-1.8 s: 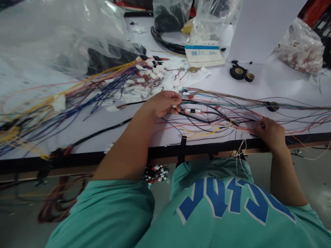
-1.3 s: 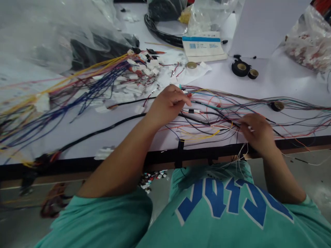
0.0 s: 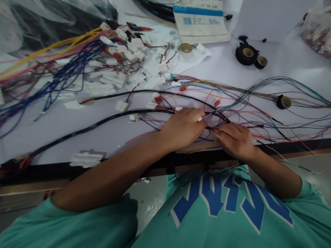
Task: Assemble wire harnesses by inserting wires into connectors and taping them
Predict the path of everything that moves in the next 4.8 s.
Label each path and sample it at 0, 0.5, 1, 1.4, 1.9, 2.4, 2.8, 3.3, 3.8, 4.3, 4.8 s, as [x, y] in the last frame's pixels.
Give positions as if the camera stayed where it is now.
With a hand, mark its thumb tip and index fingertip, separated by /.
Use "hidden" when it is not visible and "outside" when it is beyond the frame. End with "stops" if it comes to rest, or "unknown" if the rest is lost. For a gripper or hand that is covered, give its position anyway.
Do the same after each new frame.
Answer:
white connector with teal and coloured wires: [200, 118] [198, 114] [199, 114] [201, 114] [200, 112] [200, 111] [199, 116] [201, 115] [202, 116] [199, 117] [199, 116]
left hand: [203, 126]/[202, 127] [201, 125]/[203, 125] [201, 126]/[203, 126] [204, 127]/[204, 126] [203, 126]/[205, 125] [203, 125]/[206, 124] [209, 121]/[204, 125] [208, 118]/[204, 122] stops
right hand: [217, 133]/[217, 139] [213, 133]/[215, 136] [214, 126]/[215, 129] [220, 124]/[213, 126] [215, 126]/[210, 127] [215, 124]/[212, 126] [217, 121]/[211, 122] [239, 122]/[235, 115] [225, 128]/[223, 127] [199, 145]/[199, 147] [256, 154]/[259, 165]

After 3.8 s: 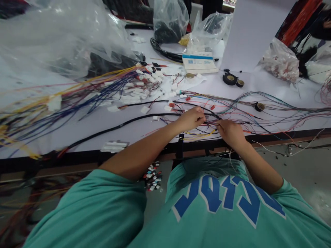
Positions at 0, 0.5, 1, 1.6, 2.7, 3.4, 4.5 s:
white connector with teal and coloured wires: [200, 118] [198, 119] [198, 119] [199, 119] [198, 115] [201, 108] [200, 109]
thin black wire with sleeve: hidden hidden [244, 138] [258, 100] [222, 113] [225, 111] [216, 121]
left hand: [205, 119]/[203, 123] [204, 120]/[202, 123] [204, 120]/[202, 124] [205, 119]/[203, 123] [208, 116]/[202, 119] [199, 113]/[205, 108] [198, 114]/[208, 105]
right hand: [218, 125]/[217, 126] [200, 139]/[199, 142] [243, 141]/[248, 149] [261, 109]/[257, 107] [221, 114]/[220, 117] [222, 113]/[217, 109] [218, 122]/[211, 122]

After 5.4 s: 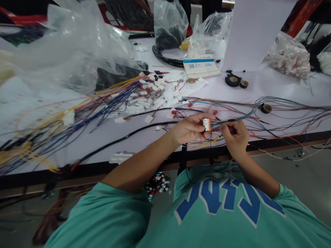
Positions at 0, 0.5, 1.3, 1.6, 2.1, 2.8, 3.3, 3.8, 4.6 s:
white connector with teal and coloured wires: [206, 125] [206, 125] [209, 128] [209, 128] [207, 125] [200, 118] [170, 98] [162, 103] [154, 111]
thin black wire with sleeve: [226, 124] [221, 127] [219, 129] [219, 129] [218, 126] [224, 119] hidden hidden hidden
left hand: [206, 131]/[214, 120] [205, 132]/[215, 121] [207, 135]/[223, 122] [207, 135]/[223, 121] [206, 131]/[218, 121] [200, 124]/[212, 112] [169, 100]/[178, 89] [160, 105]/[165, 101] [159, 111]/[160, 107]
right hand: [224, 124]/[222, 129] [220, 126]/[219, 129] [220, 130]/[221, 138] [219, 129]/[224, 139] [216, 127]/[217, 138] [224, 125]/[219, 126] [223, 127]/[223, 129] [220, 127]/[220, 127] [209, 119]/[209, 116]

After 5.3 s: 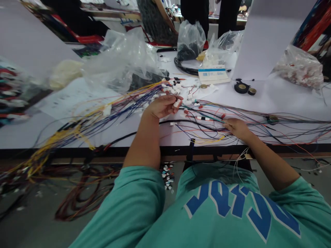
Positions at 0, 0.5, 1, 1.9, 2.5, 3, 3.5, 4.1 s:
white connector with teal and coloured wires: [177, 103] [183, 99] [178, 123] [184, 116] [171, 108] [172, 103] stops
left hand: [176, 100]/[181, 99] [177, 105]/[181, 97] [180, 99]/[183, 97] [187, 121]/[186, 119] [180, 110]/[181, 102] [182, 105]/[180, 99] [186, 107]/[181, 99] [179, 99]/[180, 94]
right hand: [222, 125]/[220, 124] [221, 123]/[222, 127] [222, 125]/[219, 125] [221, 125]/[220, 127] [273, 137]/[270, 135] [274, 140]/[268, 139] [264, 134]/[260, 133] [271, 131]/[264, 129]

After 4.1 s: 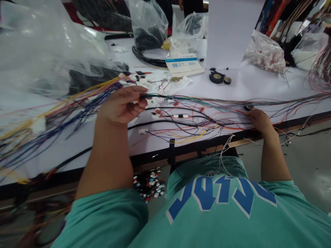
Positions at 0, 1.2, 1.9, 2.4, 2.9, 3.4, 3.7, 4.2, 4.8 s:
white connector with teal and coloured wires: [137, 99] [162, 99] [163, 100] [147, 99] [148, 102] stops
left hand: [145, 96]/[143, 90] [162, 102]/[161, 95] [161, 102]/[162, 95] [145, 97]/[150, 90] [148, 100]/[149, 95] [149, 101]/[149, 96] [149, 102]/[148, 95] [148, 102]/[149, 97] [149, 103]/[150, 97]

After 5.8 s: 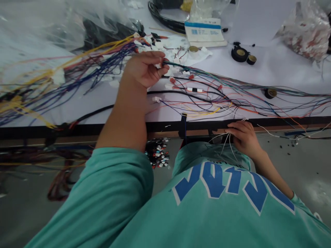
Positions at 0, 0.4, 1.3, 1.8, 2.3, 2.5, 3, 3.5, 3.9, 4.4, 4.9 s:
white connector with teal and coloured wires: [158, 65] [159, 65] [160, 66] [162, 67] [163, 69] [163, 69] [162, 69] [163, 68] [166, 77] stops
left hand: [162, 62]/[164, 51] [159, 62]/[166, 49] [163, 64]/[164, 49] [163, 65]/[165, 57] [163, 65]/[165, 59] [162, 64]/[165, 59] [164, 65]/[165, 60] [176, 80]/[175, 70] [171, 84]/[171, 80] [171, 84]/[172, 76] [172, 83]/[173, 79]
right hand: [235, 135]/[223, 132] [246, 117]/[238, 113] [239, 106]/[235, 107] [236, 108]/[233, 109] [238, 106]/[234, 107] [237, 105]/[234, 104] [239, 104]/[237, 106] [249, 106]/[243, 106] [236, 111]/[232, 112] [239, 104]/[234, 107] [246, 108]/[240, 109]

